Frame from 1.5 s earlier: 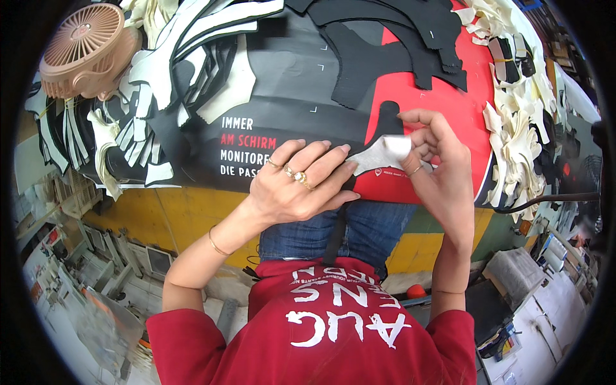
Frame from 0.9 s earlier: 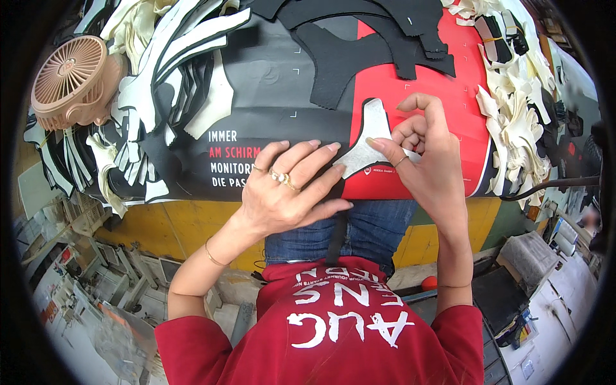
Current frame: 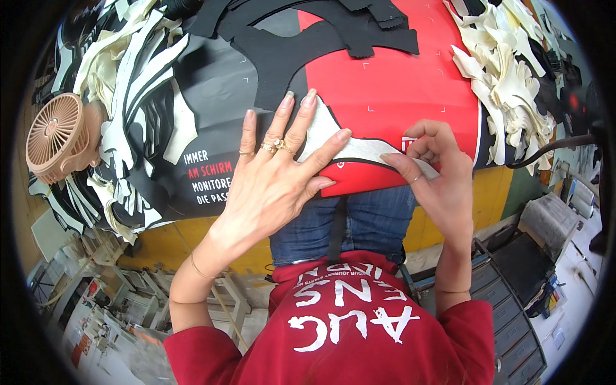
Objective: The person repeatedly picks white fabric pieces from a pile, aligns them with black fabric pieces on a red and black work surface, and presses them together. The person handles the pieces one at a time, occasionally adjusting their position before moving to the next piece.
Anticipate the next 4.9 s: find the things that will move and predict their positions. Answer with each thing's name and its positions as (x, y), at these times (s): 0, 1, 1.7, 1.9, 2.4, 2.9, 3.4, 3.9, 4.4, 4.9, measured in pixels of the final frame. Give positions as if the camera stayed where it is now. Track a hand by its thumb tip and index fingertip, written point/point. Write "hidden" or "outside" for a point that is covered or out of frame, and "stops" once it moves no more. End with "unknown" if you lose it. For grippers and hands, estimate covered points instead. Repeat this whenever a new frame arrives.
white Y-shaped fabric piece: (348, 147) (321, 127) (345, 115) (346, 114) (368, 110) (369, 110) (323, 166) (121, 93) stops
black Y-shaped fabric piece: (351, 160) (343, 107) (347, 103) (347, 102) (371, 98) (374, 121) (326, 184) hidden hidden hidden
black Y-shaped fabric piece: (282, 58) (282, 58) (282, 58) (282, 58) (282, 58) (282, 58) (282, 58) (271, 56) (334, 75) (379, 150)
left hand: (326, 181)/(344, 135) (339, 207)/(300, 133) (359, 193)/(332, 118) (358, 193)/(330, 120) (376, 184)/(356, 107) (387, 178)/(356, 98) (293, 179)/(305, 161) (214, 113)/(172, 74) (259, 110)/(232, 63) (267, 106)/(237, 56)
right hand: (391, 158)/(410, 136) (368, 120)/(382, 101) (392, 99)/(410, 77) (390, 101)/(409, 79) (387, 109)/(395, 100) (388, 131)/(403, 95) (393, 151)/(406, 128) (294, 73)/(297, 46) (320, 87)/(325, 75) (461, 82)/(470, 61)

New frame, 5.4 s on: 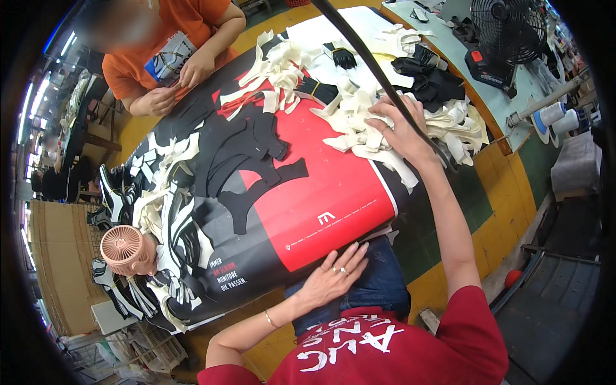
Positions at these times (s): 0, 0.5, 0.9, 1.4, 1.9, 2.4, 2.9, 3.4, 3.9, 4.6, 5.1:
black Y-shaped fabric piece: (364, 246) (345, 256) (359, 269) (281, 216) (288, 186) (288, 186) (291, 209) (298, 217) (279, 227) (280, 215) (281, 215)
white Y-shaped fabric piece: hidden hidden hidden (387, 112) (385, 110) (541, 94) (326, 230) (327, 236) (313, 249) (297, 231) (300, 232)
left hand: (353, 272)/(364, 256) (349, 261)/(346, 238) (346, 287)/(348, 282) (271, 249)/(273, 211) (351, 133)/(362, 114) (356, 135)/(365, 103) (277, 230)/(256, 204) (282, 220)/(264, 198) (305, 271)/(307, 259) (302, 268)/(291, 254) (302, 268)/(292, 254)
right hand: (369, 123)/(376, 111) (370, 120)/(376, 109) (372, 118)/(380, 112) (380, 108)/(383, 104) (395, 105)/(391, 99) (542, 74)/(527, 55) (320, 234)/(306, 210) (313, 232)/(319, 203) (303, 258)/(292, 231) (292, 238)/(292, 232) (293, 241)/(292, 230)

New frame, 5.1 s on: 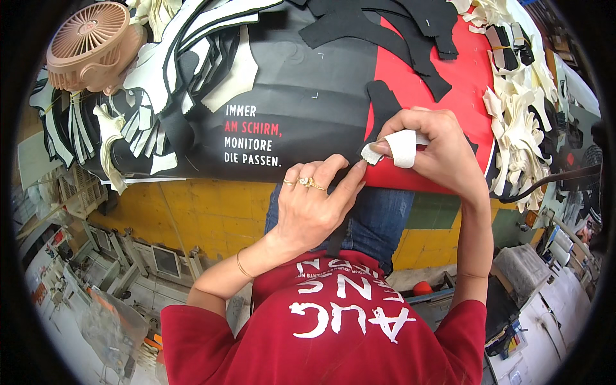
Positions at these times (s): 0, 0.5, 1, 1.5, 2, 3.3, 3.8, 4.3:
black Y-shaped fabric piece: (385, 108) (385, 107) (382, 100) (391, 141) (400, 146) (437, 130) (433, 130) (412, 160)
white Y-shaped fabric piece: (397, 147) (394, 148) (387, 130) (389, 122) (386, 132) (412, 136) (416, 136) (409, 149)
left hand: (350, 182)/(362, 163) (352, 181)/(366, 157) (350, 181)/(364, 158) (373, 143)/(382, 106) (358, 139)/(369, 93) (400, 195)/(419, 137) (401, 195)/(420, 138) (377, 186)/(405, 148)
right hand: (380, 149)/(385, 136) (381, 148)/(386, 134) (393, 126)/(398, 94) (390, 124)/(399, 79) (429, 139)/(444, 105) (461, 145)/(475, 134) (458, 149)/(467, 147) (419, 175)/(441, 146)

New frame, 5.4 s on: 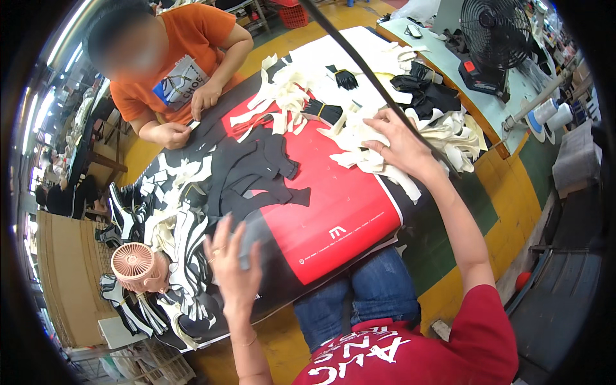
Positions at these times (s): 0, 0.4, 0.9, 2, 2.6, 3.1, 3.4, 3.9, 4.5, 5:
black Y-shaped fabric piece: (243, 205) (243, 205) (243, 205) (280, 242) (265, 239) (263, 240) (265, 239) (262, 232) (278, 255) (285, 248)
white Y-shaped fabric piece: hidden (380, 141) (410, 138) (323, 239) (295, 246) (296, 246) (296, 248) (291, 242) (279, 230) (295, 241)
left hand: (252, 247)/(242, 227) (354, 158)/(353, 133) (361, 164)/(370, 137) (323, 265)/(291, 241) (302, 285)/(281, 268) (304, 286)/(282, 269) (305, 286)/(286, 267) (305, 287)/(287, 267) (297, 259)/(280, 232) (304, 263)/(274, 230)
right hand: (366, 145)/(368, 122) (372, 150)/(374, 135) (407, 137)/(407, 128) (322, 252)/(313, 228) (296, 246)/(292, 243) (298, 246)/(293, 246) (297, 246)/(292, 246) (287, 235)/(295, 228) (286, 235)/(283, 214) (309, 230)/(320, 221)

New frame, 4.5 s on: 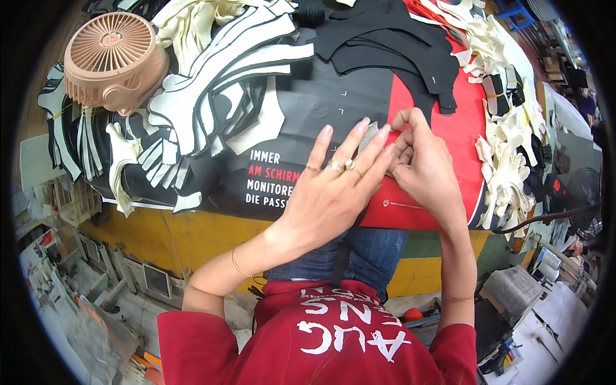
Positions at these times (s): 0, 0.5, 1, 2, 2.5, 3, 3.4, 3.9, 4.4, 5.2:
black Y-shaped fabric piece: (377, 181) (381, 179) (378, 174) (425, 172) (424, 171) (401, 173) (369, 212) hidden hidden hidden
white Y-shaped fabric piece: (372, 140) (376, 165) (379, 165) (379, 166) (361, 160) (400, 164) (373, 206) (227, 55) stops
left hand: (365, 188)/(383, 149) (367, 196)/(368, 135) (368, 208)/(377, 150) (401, 232)/(415, 173) (404, 229)/(419, 172) (400, 199)/(400, 141) (345, 215)/(357, 180) (245, 114)/(211, 65) (410, 92)/(409, 56) (361, 19)/(356, 9)
right hand: (378, 153)/(395, 130) (401, 169)/(418, 171) (417, 176)/(429, 183) (446, 184)/(456, 172) (440, 191)/(448, 182) (404, 201)/(432, 167) (421, 208)/(433, 180) (430, 191)/(441, 171) (430, 194)/(437, 178) (432, 194)/(437, 181)

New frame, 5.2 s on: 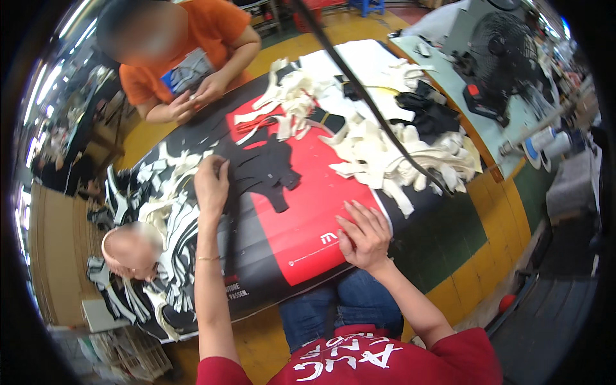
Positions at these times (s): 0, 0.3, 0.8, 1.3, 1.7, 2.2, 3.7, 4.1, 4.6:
cream Y-shaped fabric piece: hidden hidden hidden (403, 160) (423, 133) (422, 91) stops
cream fabric piece: hidden hidden hidden (360, 168) (360, 168) (367, 175) (384, 175) (391, 176) (394, 168)
left hand: (228, 164)/(222, 160) (228, 167)/(224, 157) (234, 178)/(226, 164) (343, 227)/(341, 209) (341, 233)/(344, 220) (413, 194)/(413, 180) (384, 188)/(383, 174) (391, 180)/(387, 170) (385, 181)/(389, 174)
right hand: (343, 230)/(342, 218) (345, 226)/(346, 216) (372, 177)/(386, 152) (403, 166)/(408, 150) (469, 134)/(442, 115) (418, 165)/(420, 146) (394, 181)/(397, 173) (401, 171)/(402, 171) (407, 164)/(406, 169)

